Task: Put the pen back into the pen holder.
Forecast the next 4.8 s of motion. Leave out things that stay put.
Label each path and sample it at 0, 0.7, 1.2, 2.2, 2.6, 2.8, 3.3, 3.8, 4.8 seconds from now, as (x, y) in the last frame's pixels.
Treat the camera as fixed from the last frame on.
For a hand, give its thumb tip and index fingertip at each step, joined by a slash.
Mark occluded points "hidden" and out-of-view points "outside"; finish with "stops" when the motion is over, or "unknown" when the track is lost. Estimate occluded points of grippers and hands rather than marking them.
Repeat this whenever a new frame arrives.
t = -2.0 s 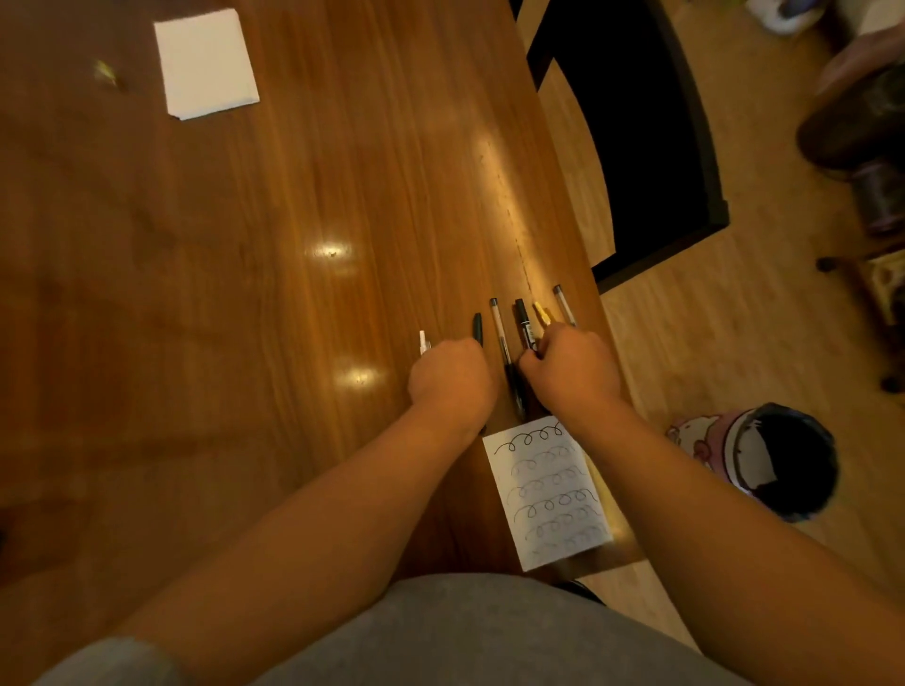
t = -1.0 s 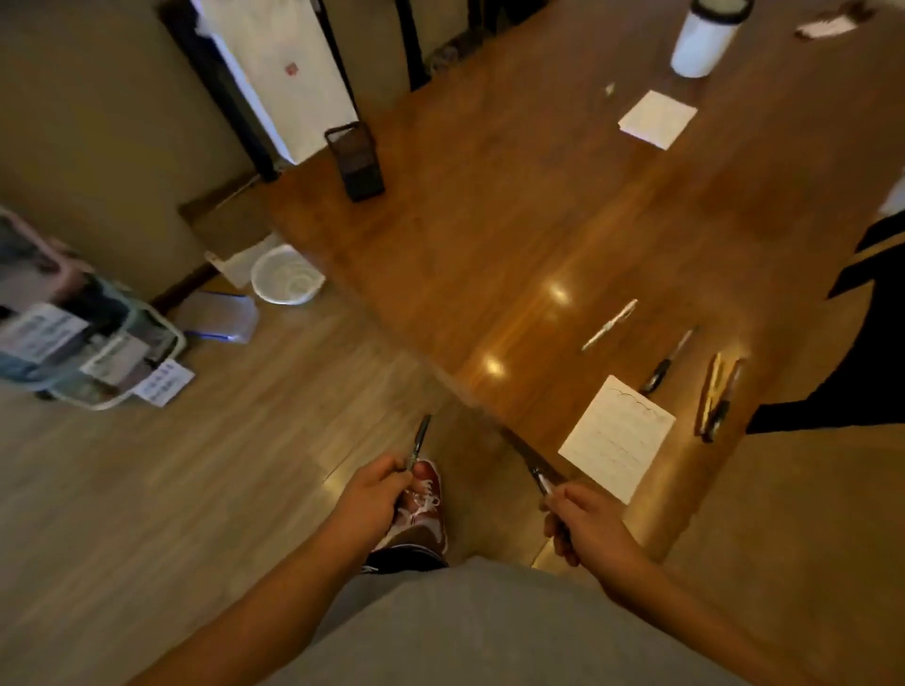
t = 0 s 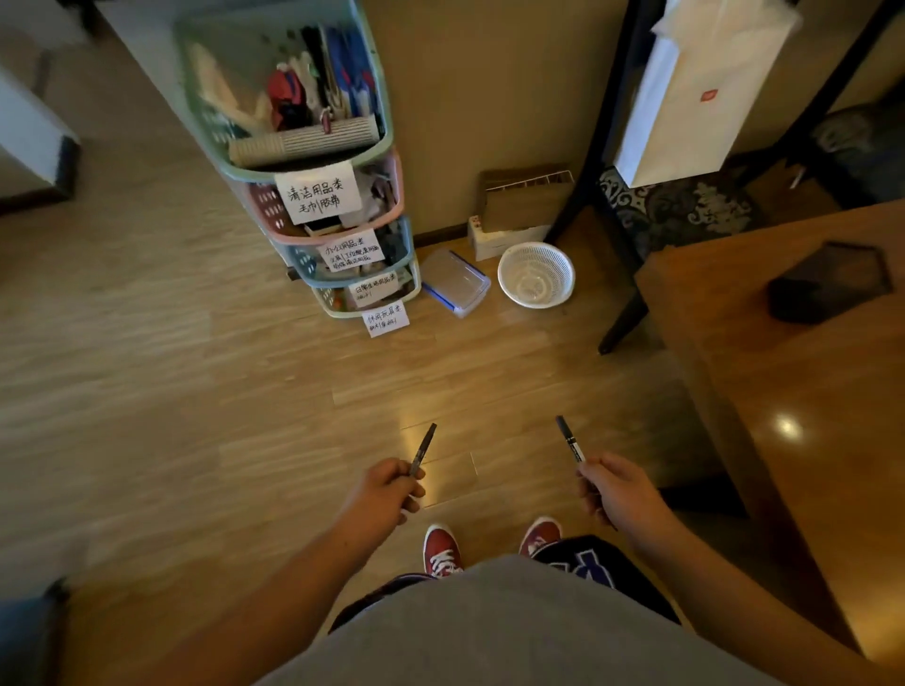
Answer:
slim black marker: (421, 453) (500, 277) (587, 189) (898, 252) (863, 259) (849, 267) hidden hidden (844, 291)
black marker with white label: (575, 450) (641, 286) (684, 212) outside outside outside (881, 263) (861, 266) (858, 269)
left hand: (406, 483)/(422, 482) (503, 275)/(513, 275) (592, 169)/(603, 167) outside outside outside/(895, 236) (892, 254)/(879, 249) (873, 257)/(881, 249) (596, 244)/(590, 240)
right hand: (579, 467)/(574, 483) (645, 295)/(646, 302) (690, 212)/(680, 219) outside outside outside outside/(900, 257) (895, 248)/(884, 252) (642, 377)/(629, 371)

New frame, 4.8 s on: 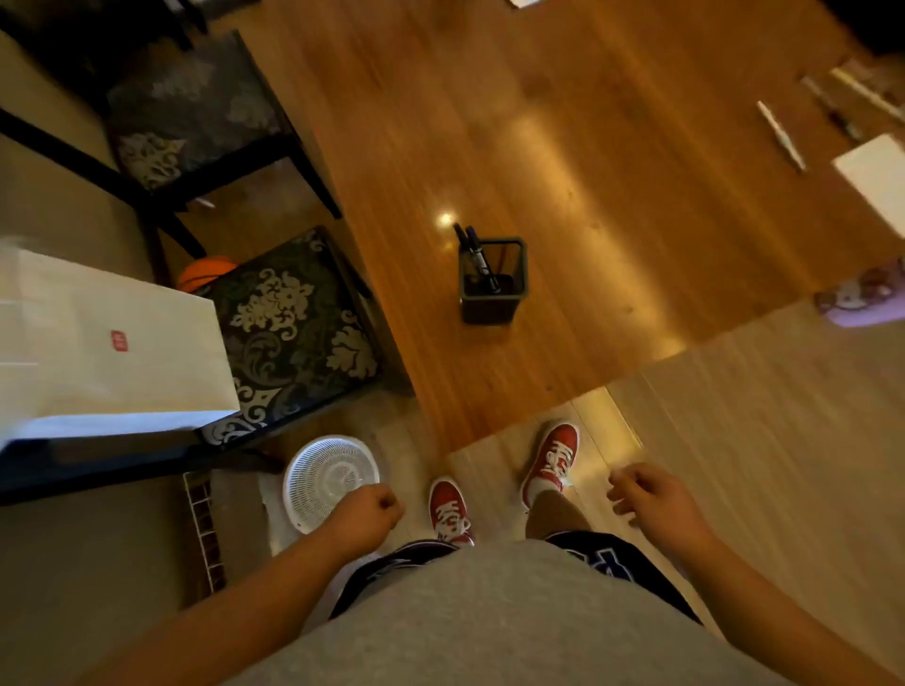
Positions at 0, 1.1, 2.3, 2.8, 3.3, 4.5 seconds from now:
clear pen with black grip: (831, 109) (831, 109) (831, 109) (831, 109) (821, 109) outside
clear pen with black grip: (867, 87) (867, 87) (867, 87) (867, 87) (863, 88) outside
left hand: (399, 507)/(397, 520) (675, 509)/(665, 520) outside (893, 99)/(891, 106) (834, 86)/(813, 105) outside
right hand: (615, 472)/(608, 485) outside outside outside (861, 81)/(863, 84) outside

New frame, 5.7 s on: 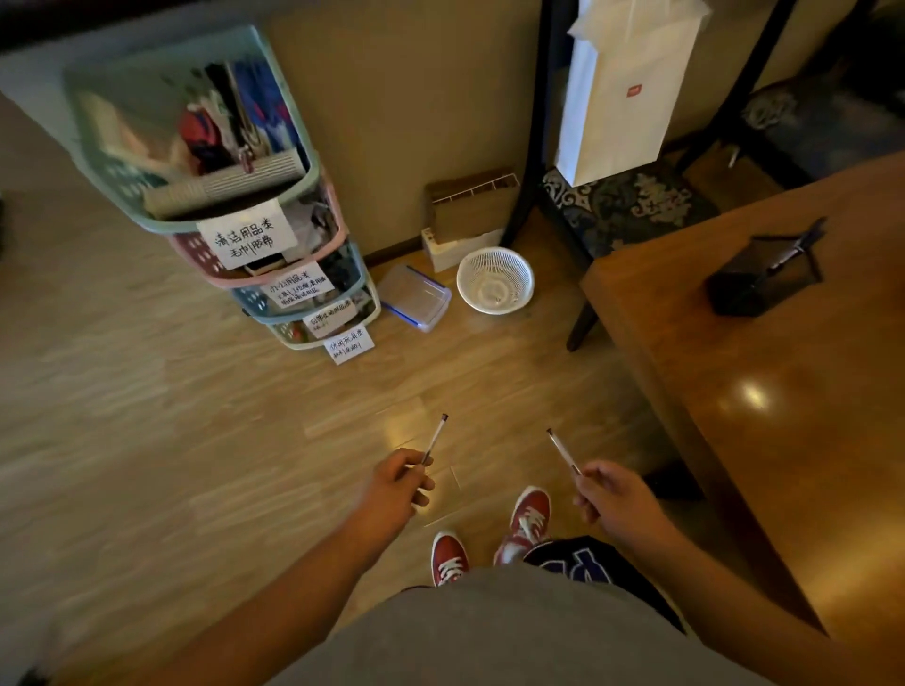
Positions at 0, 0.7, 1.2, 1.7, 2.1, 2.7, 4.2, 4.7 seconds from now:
clear pen with black grip: (427, 453) (452, 297) (537, 206) (718, 212) (811, 228) (765, 254) hidden hidden
clear pen with black grip: (577, 471) (577, 287) (628, 207) (764, 217) (869, 224) (804, 254) (752, 255) hidden
left hand: (417, 469)/(432, 468) (450, 291)/(462, 289) (548, 172)/(555, 176) (752, 161)/(750, 161) (848, 181)/(849, 168) (794, 220)/(796, 219) (751, 220)/(770, 222) (585, 226)/(586, 230)
right hand: (577, 481)/(571, 488) (576, 287)/(573, 288) (626, 197)/(618, 195) (777, 193)/(764, 195) (868, 210)/(874, 203) (803, 244)/(804, 243) (753, 241)/(759, 246) (716, 353)/(709, 360)

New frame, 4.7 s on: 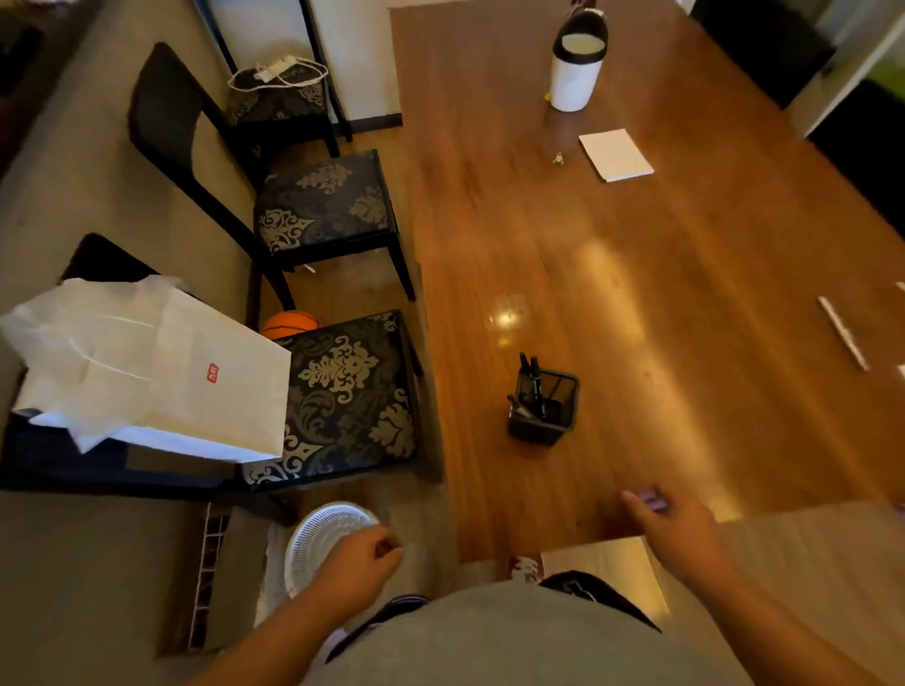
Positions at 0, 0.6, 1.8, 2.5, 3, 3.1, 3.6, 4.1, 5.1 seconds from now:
white pen: (843, 332) (843, 332) (843, 332) (843, 332) (843, 332) (843, 332) (844, 324) outside outside
left hand: (400, 548)/(407, 550) (448, 676)/(441, 681) (766, 623)/(762, 631) outside outside outside (848, 321)/(832, 322) outside outside
right hand: (623, 494)/(628, 504) outside outside outside outside outside outside outside outside

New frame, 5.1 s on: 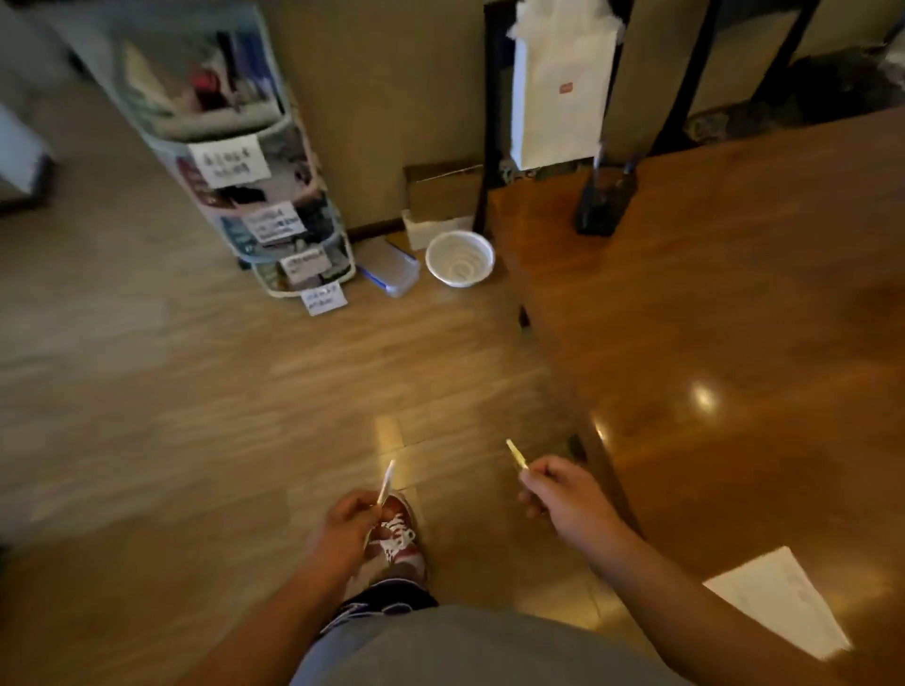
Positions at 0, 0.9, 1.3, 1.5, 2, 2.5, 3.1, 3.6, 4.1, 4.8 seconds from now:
white pen: (382, 495) (327, 261) (330, 217) (343, 185) (465, 129) (584, 134) (664, 112) (638, 155) (623, 182) (620, 191)
yellow pen: (525, 465) (461, 293) (439, 198) (438, 163) (509, 188) (566, 196) (663, 126) (640, 172) (648, 189) (636, 191)
left hand: (381, 512)/(390, 508) (321, 260)/(330, 257) (325, 214)/(332, 216) (338, 179)/(345, 183) (456, 126)/(464, 127) (579, 134)/(582, 136) (671, 114)/(674, 111) (647, 158)/(652, 149) (645, 180)/(645, 188) (628, 188)/(640, 198)
right hand: (522, 474)/(521, 489) (458, 295)/(454, 306) (437, 198)/(432, 204) (435, 163)/(432, 169) (507, 183)/(497, 184) (567, 188)/(556, 180) (669, 120)/(672, 110) (649, 162)/(650, 164) (652, 172)/(645, 185) (644, 174)/(642, 191)

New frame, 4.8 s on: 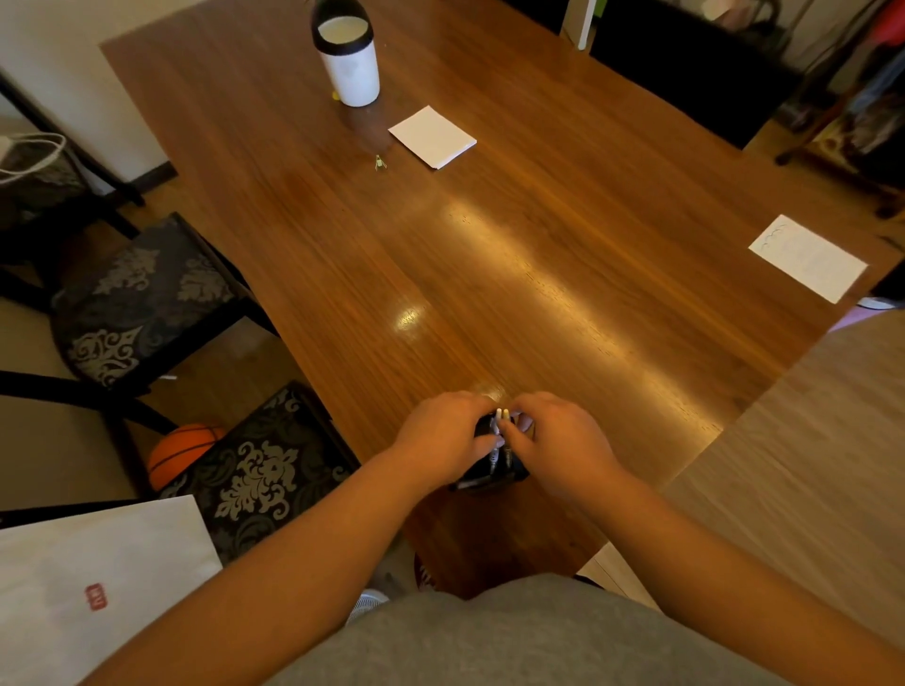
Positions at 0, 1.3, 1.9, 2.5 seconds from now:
yellow pen: (506, 420) (489, 425) (483, 430) (502, 421)
left hand: (501, 431)/(496, 412) (458, 459)/(444, 471) (480, 482)/(448, 486) (475, 494)/(442, 495)
right hand: (498, 415)/(502, 412) (486, 425)/(494, 411) (479, 424)/(483, 399) (493, 410)/(503, 408)

